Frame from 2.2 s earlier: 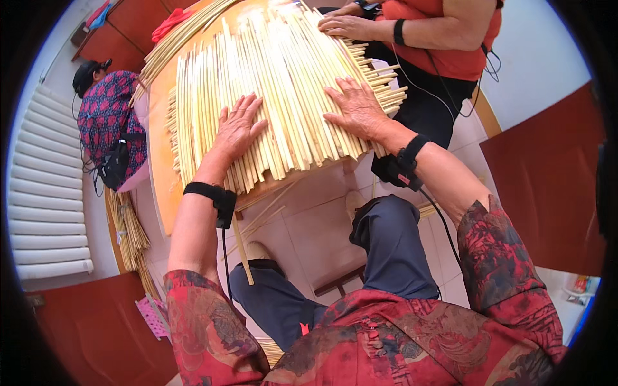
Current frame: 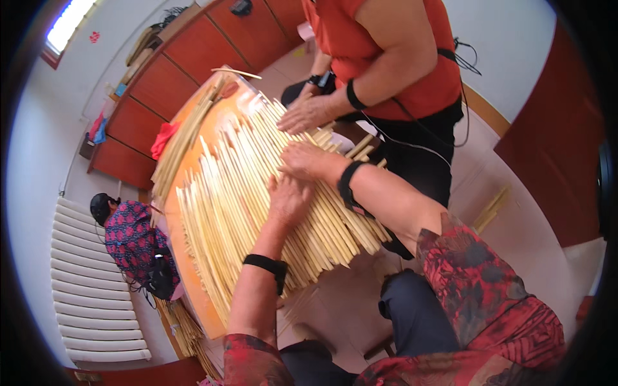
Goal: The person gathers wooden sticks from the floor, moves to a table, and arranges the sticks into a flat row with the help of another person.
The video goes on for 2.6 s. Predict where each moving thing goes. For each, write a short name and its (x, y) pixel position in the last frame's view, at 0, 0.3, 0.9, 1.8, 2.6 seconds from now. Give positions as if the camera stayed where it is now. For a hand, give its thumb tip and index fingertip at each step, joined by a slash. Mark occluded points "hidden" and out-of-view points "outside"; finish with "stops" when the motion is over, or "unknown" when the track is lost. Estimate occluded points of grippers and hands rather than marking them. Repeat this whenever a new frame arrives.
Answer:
left hand: (312, 184)/(303, 166) (295, 181)/(290, 168) (308, 178)/(295, 158) stops
right hand: (281, 171)/(286, 162) (279, 168)/(273, 165) (309, 172)/(297, 152) (304, 163)/(295, 156) (302, 162)/(291, 152)

